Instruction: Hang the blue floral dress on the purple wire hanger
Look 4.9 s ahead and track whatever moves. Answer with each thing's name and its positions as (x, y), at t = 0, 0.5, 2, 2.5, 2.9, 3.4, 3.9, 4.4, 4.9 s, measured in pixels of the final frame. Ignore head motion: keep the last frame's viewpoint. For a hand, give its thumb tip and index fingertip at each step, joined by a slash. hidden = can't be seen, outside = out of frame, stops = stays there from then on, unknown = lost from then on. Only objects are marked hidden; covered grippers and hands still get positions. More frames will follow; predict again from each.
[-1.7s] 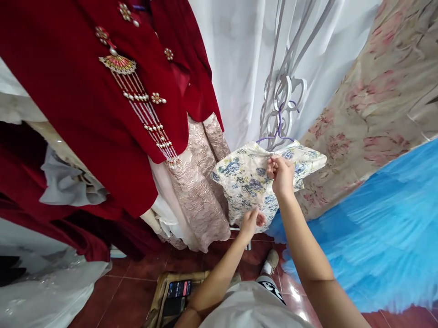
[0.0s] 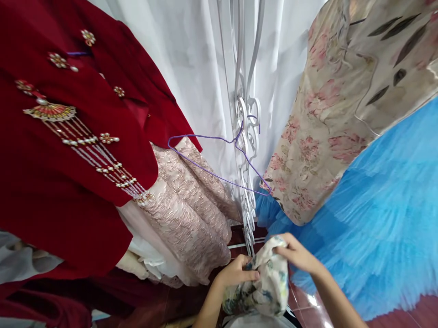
blue floral dress: (264, 284) (253, 230) (233, 252) (241, 222) (244, 213) (251, 202) (252, 199) (249, 202) (247, 204)
purple wire hanger: (224, 157) (224, 157) hidden hidden hidden (253, 166) stops
left hand: (262, 276)/(262, 273) (219, 229)/(222, 231) unknown
right hand: (272, 250)/(274, 257) (268, 169)/(265, 169) (261, 282)/(217, 240) outside/(227, 282) (256, 273)/(246, 261) (251, 202)/(255, 202) (251, 203)/(255, 203) (250, 229)/(252, 236) (248, 174)/(247, 182)

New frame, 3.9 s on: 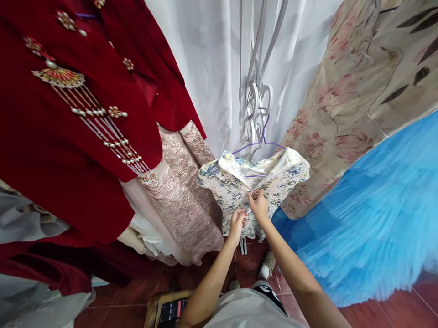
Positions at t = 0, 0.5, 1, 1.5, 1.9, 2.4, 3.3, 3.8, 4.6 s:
blue floral dress: (250, 190) (248, 192) (246, 193) (250, 191) (252, 196) (242, 190) (237, 252) (274, 257) (277, 205)
left hand: (246, 214)/(244, 212) (247, 209)/(248, 216) (250, 206)/(249, 209) (258, 216)/(258, 223) (250, 166)/(256, 159) (214, 129)/(218, 132) (242, 221)/(245, 219) (254, 253)/(249, 256) (246, 176)/(240, 179)
right hand: (250, 193)/(253, 194) (247, 216)/(247, 224) (252, 164)/(250, 171) (256, 144)/(254, 153) (261, 157)/(259, 167) (245, 182)/(251, 193) (239, 233)/(245, 241) (292, 222)/(289, 232) (309, 182)/(304, 189)

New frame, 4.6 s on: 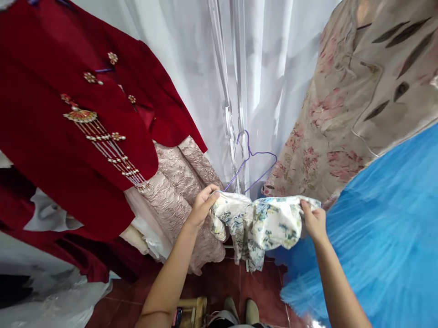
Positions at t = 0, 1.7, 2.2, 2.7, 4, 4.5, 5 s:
blue floral dress: (257, 223) hidden hidden (243, 209) (213, 224) (236, 217) hidden
purple wire hanger: (250, 169) (250, 169) (247, 169) (245, 169) hidden hidden (239, 166)

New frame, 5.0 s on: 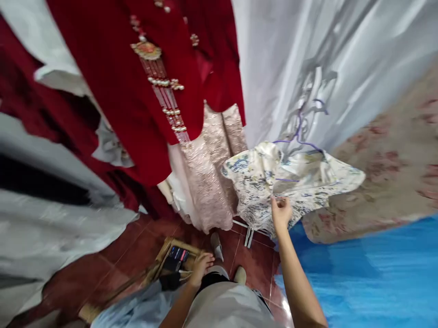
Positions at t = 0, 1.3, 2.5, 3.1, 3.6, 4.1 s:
blue floral dress: hidden (274, 190) (270, 180) (269, 197) (299, 223) (299, 279)
left hand: (213, 257)/(211, 260) (268, 204)/(267, 211) (275, 144)/(277, 150) unknown

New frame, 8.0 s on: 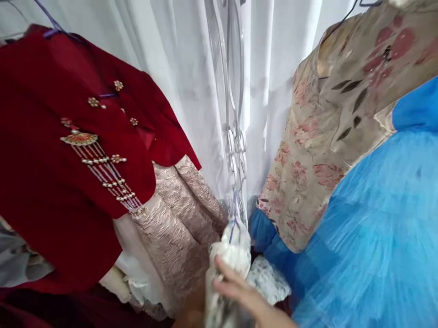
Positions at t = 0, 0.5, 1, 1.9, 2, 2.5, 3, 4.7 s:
blue floral dress: (236, 273) (239, 237) (242, 227) (244, 217) (242, 215) (238, 218) (247, 218) (257, 231)
right hand: outside/(214, 276) (265, 325)/(249, 294) (260, 258)/(254, 259) (240, 236)/(243, 244) (241, 234)/(244, 243) (240, 184)/(239, 194) (247, 191)/(247, 199) (247, 242)/(250, 235)

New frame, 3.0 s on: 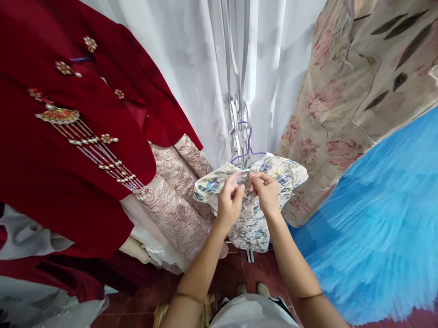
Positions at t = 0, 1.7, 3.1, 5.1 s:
blue floral dress: (250, 200) (260, 212) (268, 230) (272, 231)
purple wire hanger: (249, 159) (249, 159) (249, 159) (289, 204)
left hand: (245, 190)/(247, 183) (211, 205)/(215, 209) (240, 227)/(235, 234) (199, 189)/(203, 191)
right hand: (250, 174)/(250, 182) (249, 222)/(253, 215) (267, 180)/(263, 183) (314, 219)/(319, 227)

